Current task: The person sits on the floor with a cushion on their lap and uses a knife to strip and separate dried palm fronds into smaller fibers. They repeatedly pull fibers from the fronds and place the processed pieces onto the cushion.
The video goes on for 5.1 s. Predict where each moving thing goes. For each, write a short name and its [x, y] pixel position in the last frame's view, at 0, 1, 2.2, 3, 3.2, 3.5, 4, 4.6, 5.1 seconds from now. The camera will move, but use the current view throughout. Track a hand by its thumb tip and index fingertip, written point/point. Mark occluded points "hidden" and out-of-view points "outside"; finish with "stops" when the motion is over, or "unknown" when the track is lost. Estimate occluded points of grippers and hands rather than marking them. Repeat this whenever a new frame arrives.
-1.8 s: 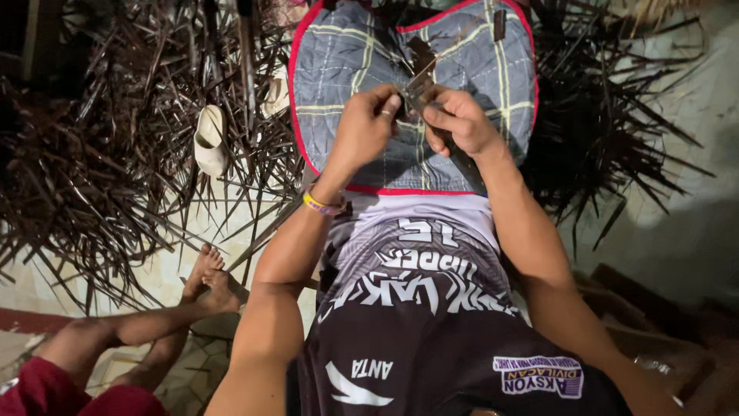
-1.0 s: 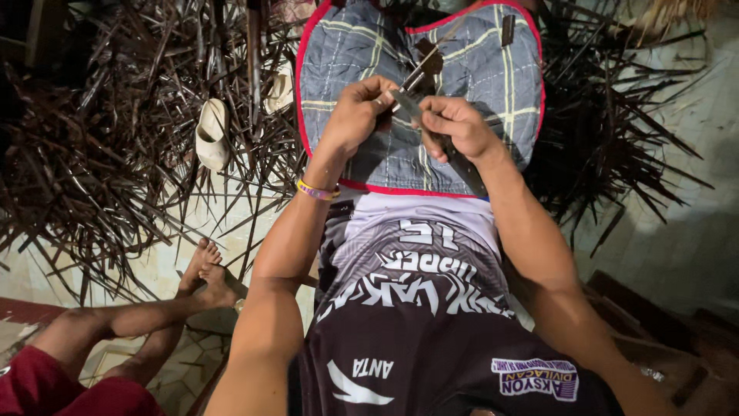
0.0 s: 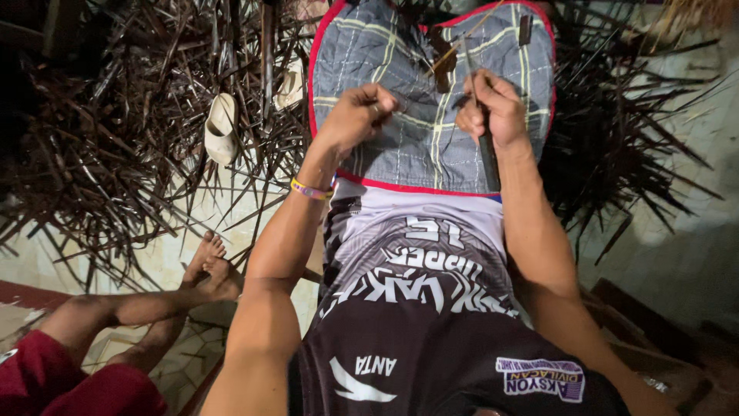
knife with dark handle: [480, 121] [455, 142] [478, 126] [459, 129] [463, 125] [458, 133] [463, 140] [464, 135] [452, 133]
dark dried palm frond strip: [387, 106] [408, 98] [267, 159] [385, 93] [401, 81] [415, 87] [424, 97] [426, 99] [413, 101]
left hand: [392, 103]/[392, 108] [412, 90]/[406, 104] [316, 134]/[306, 135] [418, 77]/[427, 47] [409, 88]/[424, 77] [419, 90]/[429, 96] [431, 105]/[433, 110] [440, 99]/[433, 112] [418, 92]/[408, 110]
right hand: [476, 76]/[467, 88] [435, 108]/[433, 121] [474, 79]/[464, 84] [447, 103]/[448, 105] [456, 98]/[452, 107] [447, 108]/[440, 117] [452, 115]/[445, 126] [451, 104]/[447, 118] [438, 105]/[440, 117]

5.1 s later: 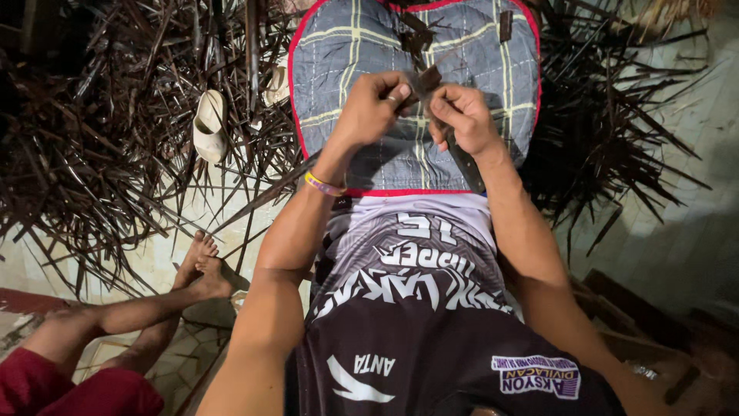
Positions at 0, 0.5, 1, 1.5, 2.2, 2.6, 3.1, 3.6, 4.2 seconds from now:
knife with dark handle: [445, 129] [443, 131] [451, 131] [449, 133] [459, 115] [453, 126] [448, 133] [448, 135] [450, 140]
dark dried palm frond strip: [404, 97] [399, 87] [414, 95] [411, 95] [382, 92] [388, 81] [403, 91] [413, 96] [414, 107]
left hand: [409, 88]/[399, 106] [406, 80]/[399, 91] [420, 87]/[414, 101] [418, 90]/[417, 101] [390, 95]/[395, 109] [400, 71]/[405, 89] [412, 92]/[407, 103] [421, 101]/[415, 109] [422, 111]/[415, 120]
right hand: [430, 101]/[432, 113] [431, 104]/[430, 119] [440, 102]/[432, 123] [437, 105]/[431, 123] [454, 76]/[449, 96] [441, 90]/[435, 109] [433, 103]/[428, 123] [436, 110]/[432, 131] [433, 113]/[431, 133]

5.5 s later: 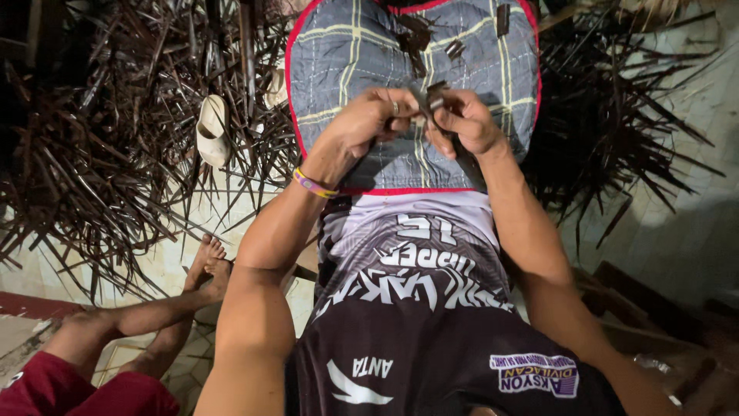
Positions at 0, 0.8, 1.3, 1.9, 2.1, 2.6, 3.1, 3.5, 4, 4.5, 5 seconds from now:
knife with dark handle: [447, 134] [458, 134] [451, 128] [453, 132] [454, 125] [455, 115] [446, 130] [466, 112] [437, 126] [444, 135] [445, 138]
dark dried palm frond strip: [413, 104] [393, 97] [404, 98] [399, 92] [400, 93] [400, 88] [396, 89] [400, 102] [394, 83] [404, 96] [409, 106]
left hand: [415, 110]/[415, 113] [408, 95]/[414, 97] [425, 103]/[422, 105] [414, 83]/[417, 99] [404, 96]/[416, 80] [410, 87]/[415, 81] [400, 93]/[407, 79] [401, 104]/[407, 103] [402, 87]/[399, 96] [413, 101]/[412, 110] [416, 109]/[416, 117]
right hand: [431, 111]/[429, 125] [443, 91]/[434, 107] [439, 95]/[435, 116] [439, 97]/[434, 117] [445, 91]/[436, 113] [448, 78]/[437, 96] [429, 90]/[426, 107] [463, 64]/[445, 48] [427, 105]/[423, 118] [433, 112]/[429, 129] [432, 114]/[426, 135]

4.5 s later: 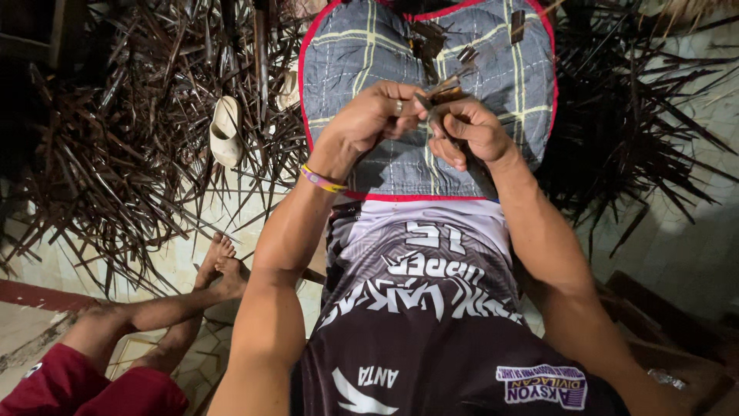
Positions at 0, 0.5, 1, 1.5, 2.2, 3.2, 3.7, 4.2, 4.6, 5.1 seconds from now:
knife with dark handle: [455, 143] [455, 147] [456, 155] [453, 146] [449, 144] [458, 147] [454, 140] [453, 143] [488, 112] [460, 137]
dark dried palm frond strip: [416, 104] [421, 114] [422, 122] [414, 113] [412, 110] [424, 121] [407, 118] [413, 114] [399, 114] [400, 117]
left hand: [424, 108]/[424, 118] [428, 117]/[427, 125] [422, 130]/[419, 138] [424, 117]/[425, 129] [414, 104]/[426, 105] [429, 118]/[426, 126] [417, 107]/[419, 120] [418, 112]/[424, 119] [397, 118]/[396, 130] [411, 118]/[411, 119]
right hand: [444, 120]/[440, 137] [444, 122]/[437, 143] [439, 135]/[436, 152] [441, 121]/[442, 137] [433, 116]/[438, 135] [441, 121]/[437, 141] [439, 115]/[444, 136] [438, 123]/[418, 96] [491, 76]/[473, 45] [445, 107]/[432, 75]

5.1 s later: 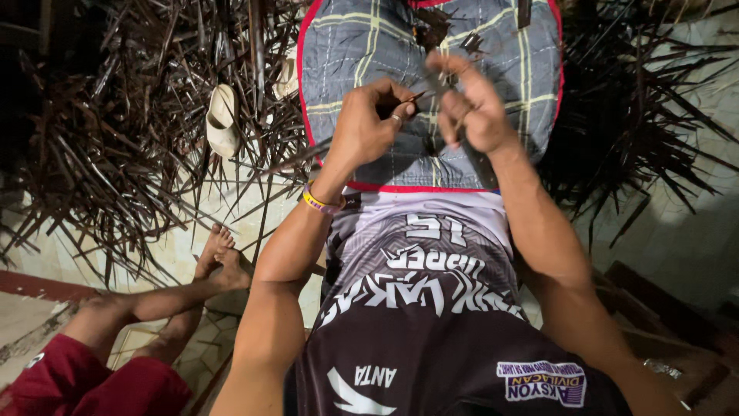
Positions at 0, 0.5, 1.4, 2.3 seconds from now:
knife with dark handle: [461, 127] [471, 107] [471, 104] [461, 141]
dark dried palm frond strip: [400, 106] [380, 97] [398, 92] [435, 107]
left hand: [410, 107]/[410, 108] [387, 103]/[385, 93] [405, 92]/[408, 104] [431, 122]/[433, 128]
right hand: [446, 95]/[432, 62] [463, 78]/[445, 75] [465, 75]/[464, 39] [448, 113]/[434, 123]

